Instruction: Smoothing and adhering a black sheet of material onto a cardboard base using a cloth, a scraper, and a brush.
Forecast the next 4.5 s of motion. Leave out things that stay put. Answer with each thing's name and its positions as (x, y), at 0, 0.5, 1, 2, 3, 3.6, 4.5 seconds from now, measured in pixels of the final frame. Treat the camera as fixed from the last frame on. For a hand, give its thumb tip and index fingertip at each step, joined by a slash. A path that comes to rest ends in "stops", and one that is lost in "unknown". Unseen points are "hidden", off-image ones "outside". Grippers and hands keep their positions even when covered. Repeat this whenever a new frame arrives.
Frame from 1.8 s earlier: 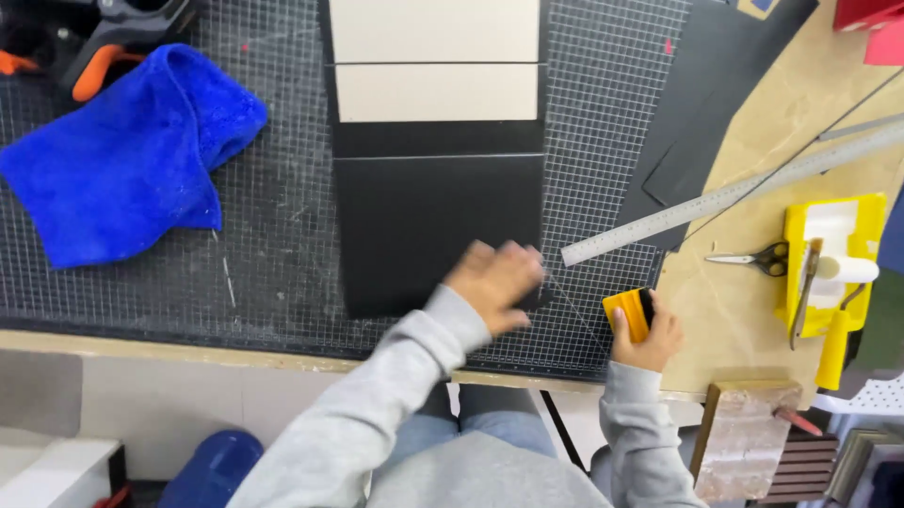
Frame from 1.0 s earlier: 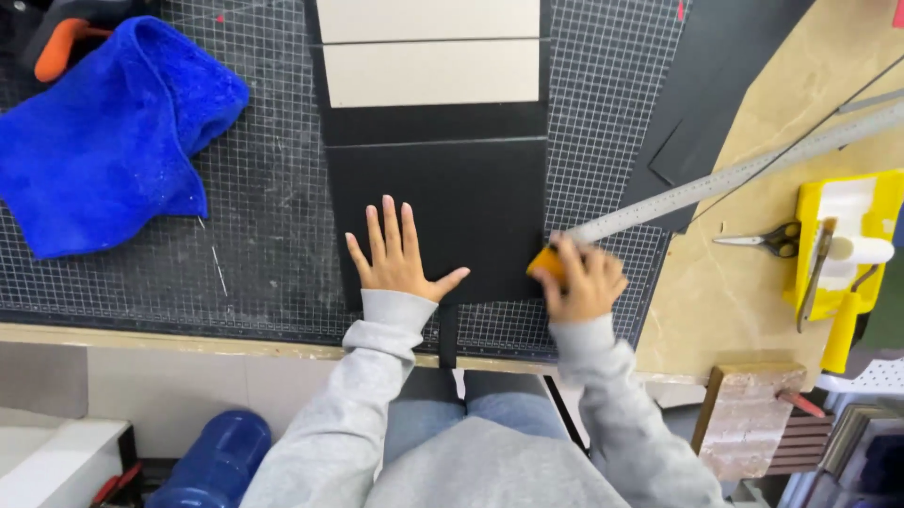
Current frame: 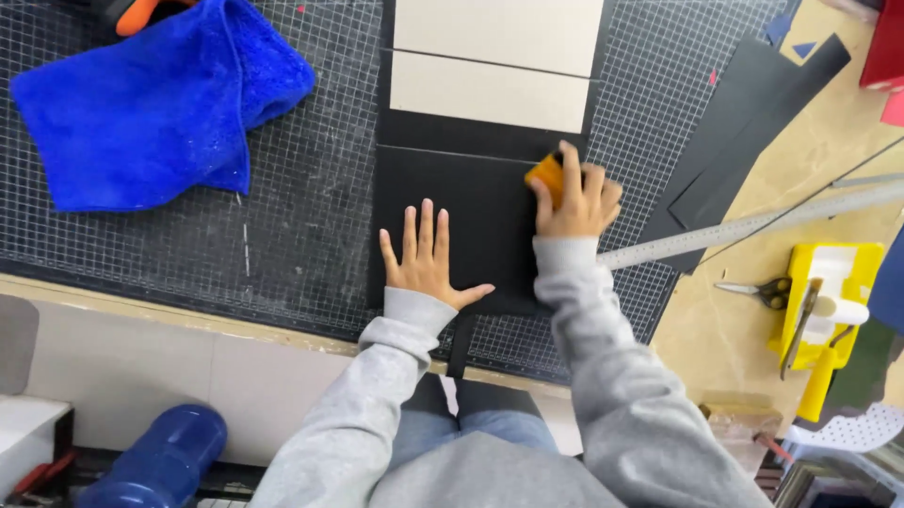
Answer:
yellow scraper with black edge: (548, 175) (531, 214) (504, 188) (396, 161) (362, 162) (342, 207) (559, 194)
left hand: (491, 291)/(445, 213) (491, 291)/(444, 213) (481, 281)/(437, 216) (431, 337)/(418, 280) (424, 334)/(442, 317) (415, 332)/(438, 320) (476, 255)/(448, 202)
right hand: (530, 177)/(564, 144) (522, 218)/(550, 182) (508, 188)/(538, 150) (427, 155)/(448, 122) (414, 158)/(424, 112) (401, 196)/(402, 151) (548, 199)/(569, 164)

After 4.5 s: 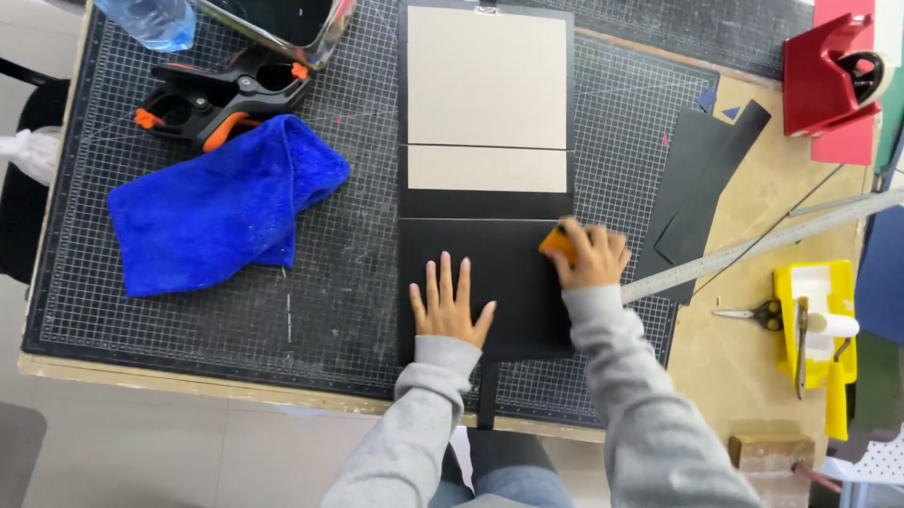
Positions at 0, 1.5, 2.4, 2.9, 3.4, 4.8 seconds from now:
yellow scraper with black edge: (559, 243) (651, 219) (672, 232) stops
smartphone with patterned case: (275, 17) (275, 17) (275, 17) outside outside outside
left hand: (494, 305)/(465, 261) (439, 310)/(426, 264) (333, 260)/(321, 221) (342, 271)/(325, 227) (349, 274)/(331, 228) (355, 290)/(332, 249)
right hand: (549, 253)/(563, 222) (651, 215)/(666, 193) (315, 13)/outside outside outside (506, 300)/(527, 276)

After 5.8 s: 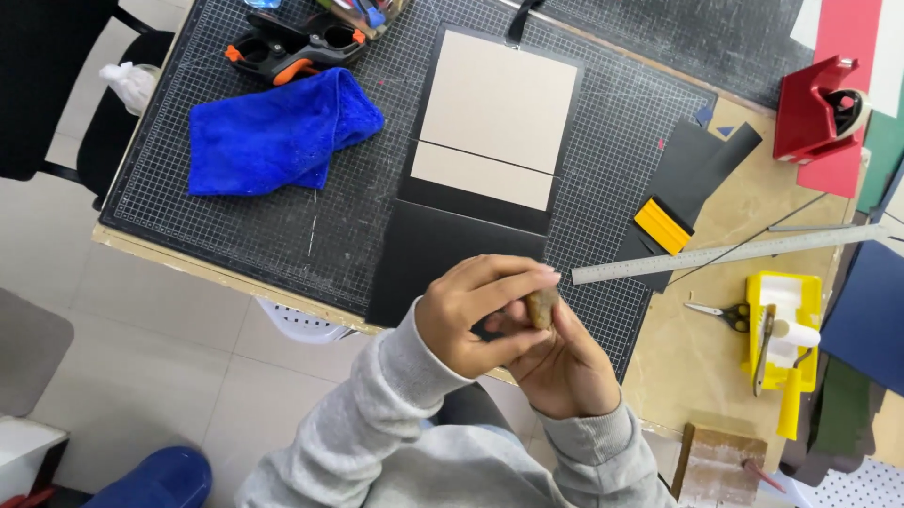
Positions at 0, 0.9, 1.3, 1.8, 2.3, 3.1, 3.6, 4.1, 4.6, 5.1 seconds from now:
small brown rubber block: (540, 306) (484, 358) (532, 335) (527, 291) (528, 316) (521, 296) (536, 276) (527, 279) (565, 315) (409, 305)
left hand: (542, 325)/(551, 281) (483, 357)/(473, 336) (451, 295)/(444, 259) (507, 335)/(497, 271) (506, 334)/(496, 271) (506, 330)/(497, 266) (508, 326)/(496, 262) (492, 333)/(479, 274) (405, 326)/(377, 293) (413, 320)/(380, 278)
right hand: (557, 305)/(524, 290) (486, 365)/(474, 341) (522, 331)/(521, 323) (514, 289)/(523, 286) (516, 315)/(522, 312) (515, 295)/(519, 289) (530, 271)/(530, 271) (516, 276)/(520, 271) (552, 312)/(557, 304) (397, 308)/(399, 303)

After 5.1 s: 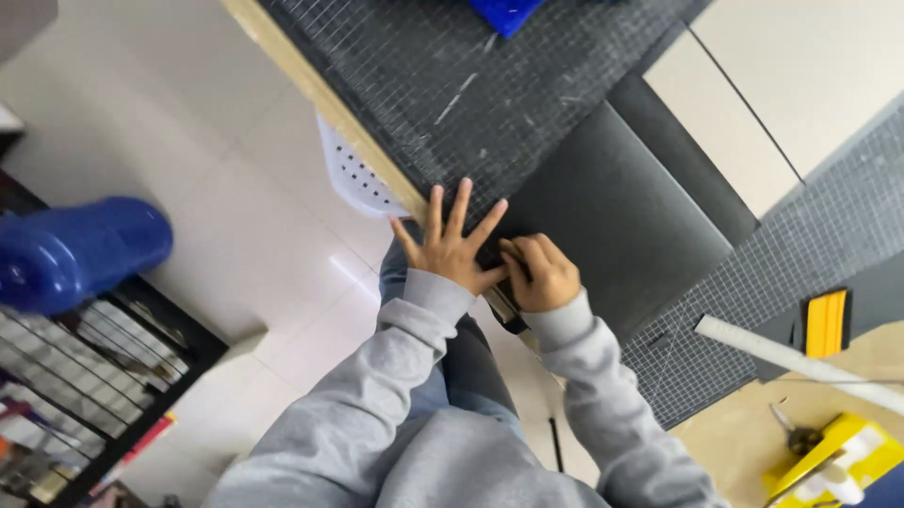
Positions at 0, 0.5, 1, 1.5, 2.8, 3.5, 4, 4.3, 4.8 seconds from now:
yellow scraper with black edge: (828, 323) (828, 323) (828, 323) (815, 311) (576, 188) (645, 105) (778, 239) (745, 232) (762, 218)
small brown rubber block: (511, 251) (508, 240) (684, 391) (678, 382) stops
left hand: (508, 272)/(507, 206) (503, 269)/(504, 206) (505, 249)/(511, 213) (491, 235)/(512, 191) (490, 320)/(531, 277) (482, 317)/(527, 265) (507, 305)/(536, 273) (640, 213)/(666, 136) (637, 214)/(665, 138)
right hand: (503, 252)/(511, 249) (498, 243)/(507, 241) (665, 375)/(685, 378) (792, 309)/(851, 310) (555, 192)/(605, 166) (626, 101)/(667, 72) (764, 233)/(833, 239) (729, 215)/(781, 225) (745, 202)/(794, 209)

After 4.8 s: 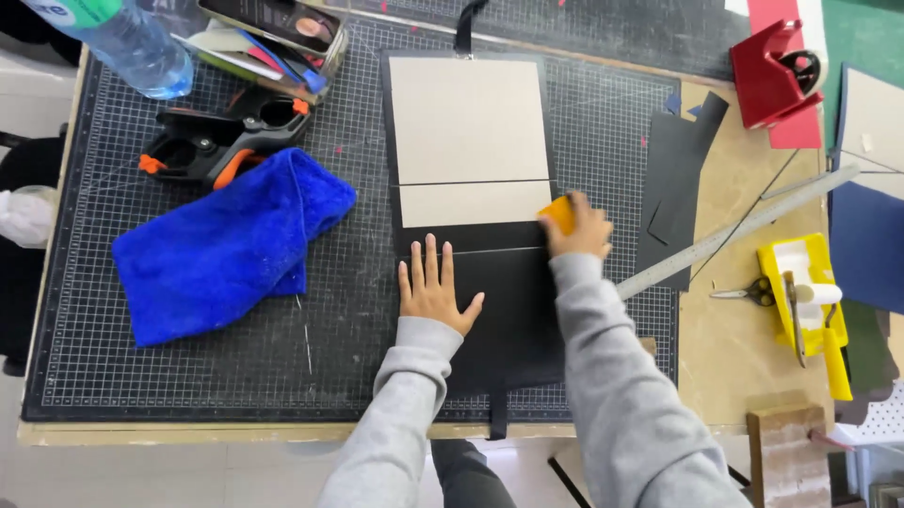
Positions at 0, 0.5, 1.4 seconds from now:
yellow scraper with black edge: (559, 214) (522, 219) (542, 264)
right hand: (541, 217)/(569, 194) (503, 226)/(536, 202) (521, 266)/(560, 240)

